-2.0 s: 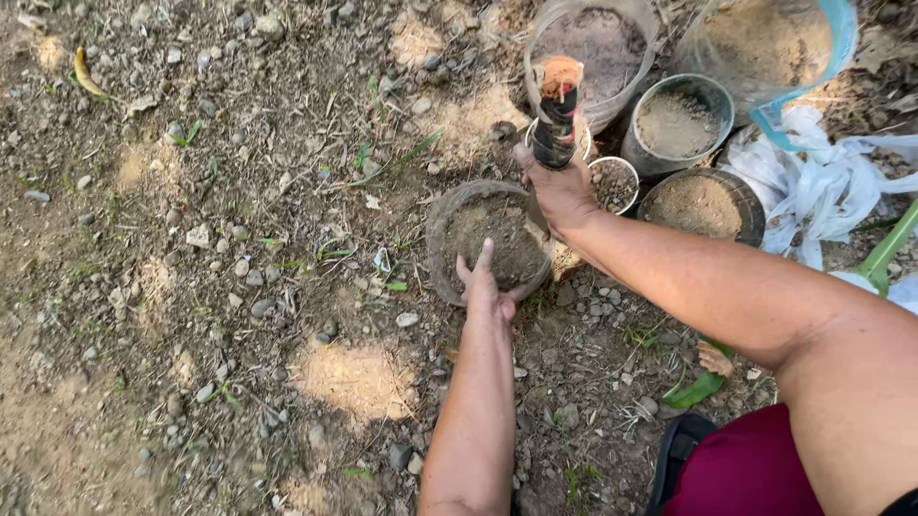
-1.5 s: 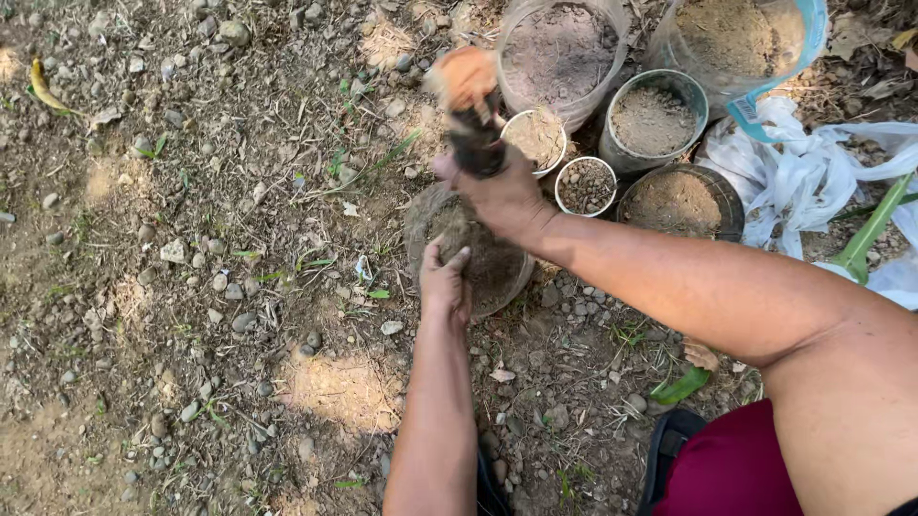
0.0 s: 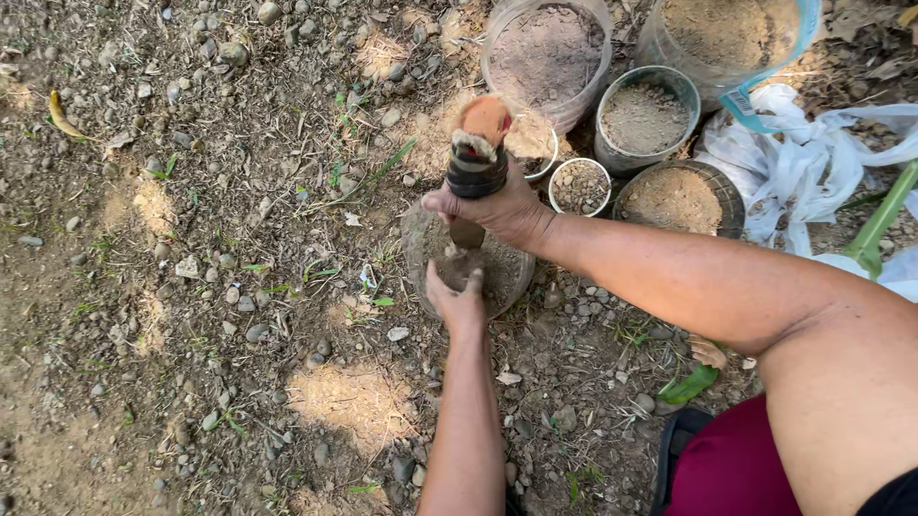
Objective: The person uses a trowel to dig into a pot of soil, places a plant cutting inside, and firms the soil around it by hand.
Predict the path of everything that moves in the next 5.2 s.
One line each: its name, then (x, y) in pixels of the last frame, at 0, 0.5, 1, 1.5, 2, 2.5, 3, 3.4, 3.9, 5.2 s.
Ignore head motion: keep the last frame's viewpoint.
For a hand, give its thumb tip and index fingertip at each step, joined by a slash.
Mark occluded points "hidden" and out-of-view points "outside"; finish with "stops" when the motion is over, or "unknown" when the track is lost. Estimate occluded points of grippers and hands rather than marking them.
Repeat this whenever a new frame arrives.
trowel-like blade with black wrapped handle: (475, 175) (464, 161) (445, 213) (471, 159) (472, 163) (476, 152) (521, 185) (533, 234) (559, 185) (535, 175)
clear plastic pot of dark grey soil: (546, 57) (546, 57) (546, 57) (546, 57) (546, 57) (546, 57) (546, 57) (546, 57) (543, 53) (442, 144)
left hand: (476, 272)/(435, 261) (431, 285)/(428, 294) (460, 279)/(454, 276) (475, 263)/(457, 244) (478, 291)/(470, 278) (476, 273)/(467, 256) (472, 271)/(451, 247) (467, 207)/(470, 205) (515, 100)/(502, 104) (426, 185)/(423, 183)
right hand: (431, 203)/(444, 186) (423, 173)/(435, 169) (425, 236)/(428, 214) (437, 186)/(442, 172) (440, 199)/(448, 186) (439, 173)/(445, 166) (506, 208)/(503, 186) (523, 262)/(509, 231) (529, 210)/(547, 180) (511, 203)/(521, 159)

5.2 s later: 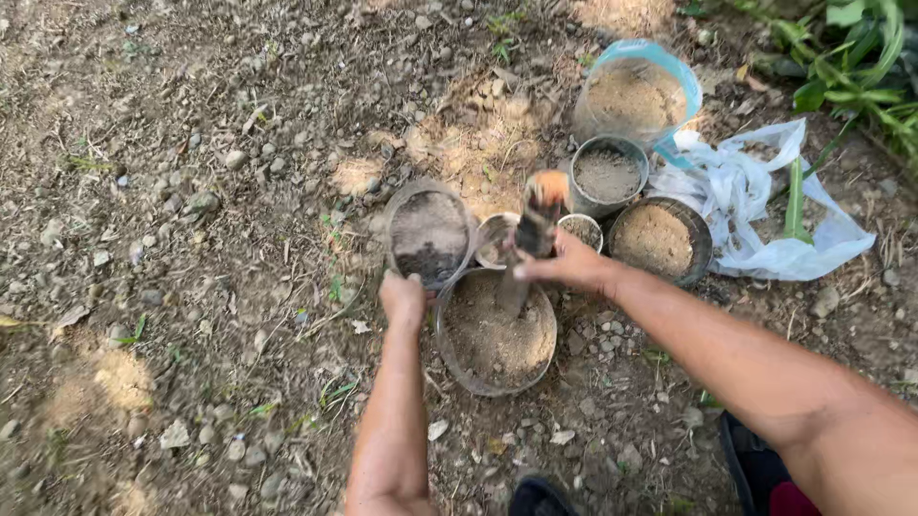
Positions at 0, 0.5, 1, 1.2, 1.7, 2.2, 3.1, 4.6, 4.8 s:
trowel-like blade with black wrapped handle: (532, 241) (484, 229) (474, 214) (473, 217) (461, 223) (486, 210) (495, 217) (504, 285) (494, 293)
wide clear plastic pot of brown soil: (496, 331) (496, 331) (496, 331) (496, 331) (496, 331) (496, 331) (516, 317) (494, 372) (494, 372)
clear plastic pot of dark grey soil: (429, 235) (417, 228) (417, 228) (417, 228) (417, 228) (417, 228) (417, 228) (396, 363) (399, 364)
paper cup of sandy soil: (499, 239) (499, 239) (503, 227) (503, 229) (525, 208) (519, 207) stops
left hand: (413, 277)/(408, 277) (479, 266)/(423, 221) (498, 224)/(461, 205) (498, 229)/(471, 219) (489, 230)/(477, 220) (513, 224)/(488, 204) (521, 231)/(497, 225) (408, 397)/(413, 398) (445, 358)/(433, 356)
right hand: (520, 269)/(514, 231) (497, 264)/(499, 223) (515, 211)/(507, 188) (518, 211)/(510, 199) (552, 188)/(548, 179) (535, 184)/(534, 178) (581, 283)/(557, 256) (478, 305)/(476, 274) (471, 306)/(483, 296)

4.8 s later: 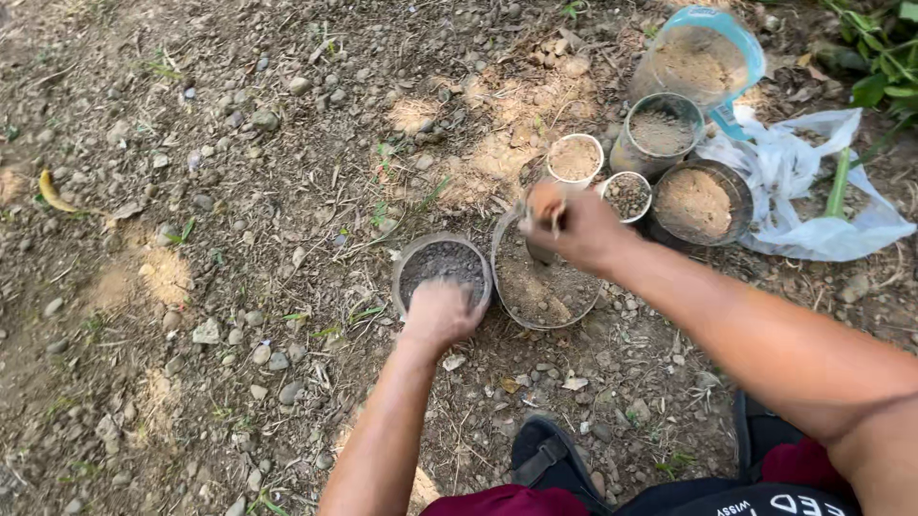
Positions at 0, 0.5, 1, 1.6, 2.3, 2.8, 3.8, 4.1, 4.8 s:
trowel-like blade with black wrapped handle: (545, 224) (530, 212) (511, 232) (502, 237) (400, 280) (433, 208) (616, 178) (631, 215) (743, 177)
wide clear plastic pot of brown soil: (546, 269) (525, 261) (510, 250) (503, 253) stops
clear plastic pot of dark grey soil: (442, 280) (424, 262) (424, 262) (435, 296) (419, 291) (413, 290) (619, 300) (622, 287) (609, 303)
left hand: (476, 297)/(463, 296) (488, 217)/(491, 217) (482, 205)/(476, 207) (398, 262)/(389, 254) (396, 304)/(382, 314) (366, 307)/(361, 303) (538, 316)/(536, 309) (551, 301)/(536, 280) (602, 312)/(584, 276)
right hand: (521, 232)/(534, 226) (512, 221)/(517, 197) (502, 244)/(502, 210) (490, 252)/(493, 218) (417, 284)/(415, 265) (423, 257)/(441, 267) (628, 251)/(645, 252) (629, 250)/(623, 236) (730, 152)/(740, 148)

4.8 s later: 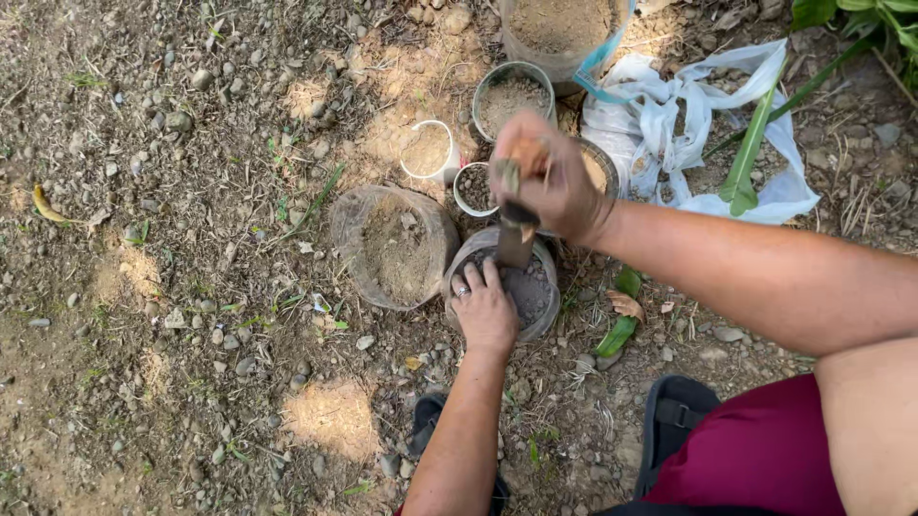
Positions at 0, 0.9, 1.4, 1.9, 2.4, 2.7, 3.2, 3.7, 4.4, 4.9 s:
trowel-like blade with black wrapped handle: (519, 208) (479, 212) (440, 235) (482, 282) (547, 304) (560, 339) (524, 375) (528, 374) (561, 388) (584, 339)
left hand: (504, 296)/(485, 260) (515, 290)/(499, 285) (519, 300)/(516, 269) (482, 279)/(489, 257) (510, 303)/(509, 271) (510, 313)/(501, 263) (522, 301)/(509, 261) (509, 276)/(508, 252) (518, 265)/(526, 250) (534, 285)/(495, 254)
right hand: (500, 182)/(517, 172) (433, 221)/(460, 217) (394, 255)/(425, 236) (472, 300)/(461, 255) (586, 327)/(585, 301) (575, 367)/(563, 323) (515, 398)/(538, 364) (523, 388)/(523, 349) (571, 419)/(575, 362) (583, 379)/(602, 343)

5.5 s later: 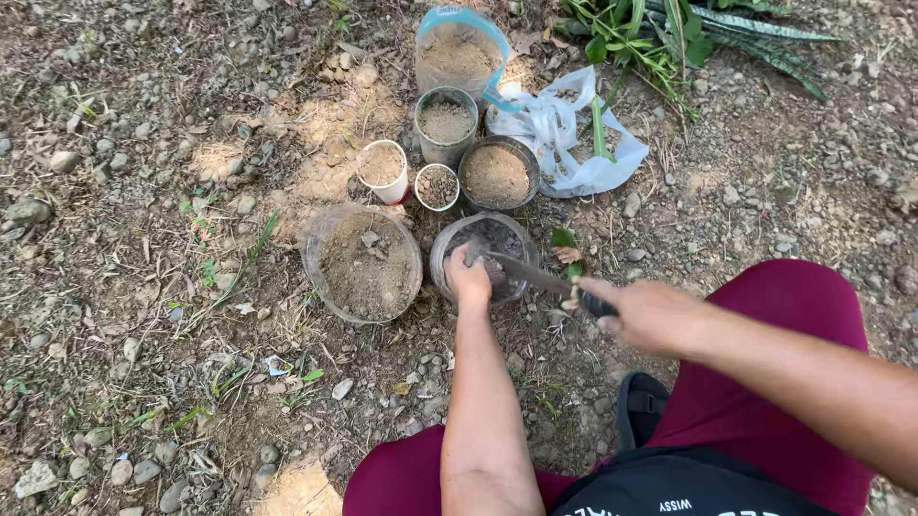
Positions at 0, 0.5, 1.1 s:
trowel-like blade with black wrapped handle: (574, 294) (558, 257) (566, 301)
left hand: (479, 258)/(467, 242) (500, 272)/(466, 239) (490, 257)/(484, 234)
right hand: (605, 322)/(583, 282) (591, 270)/(565, 252) (580, 318)/(572, 279)

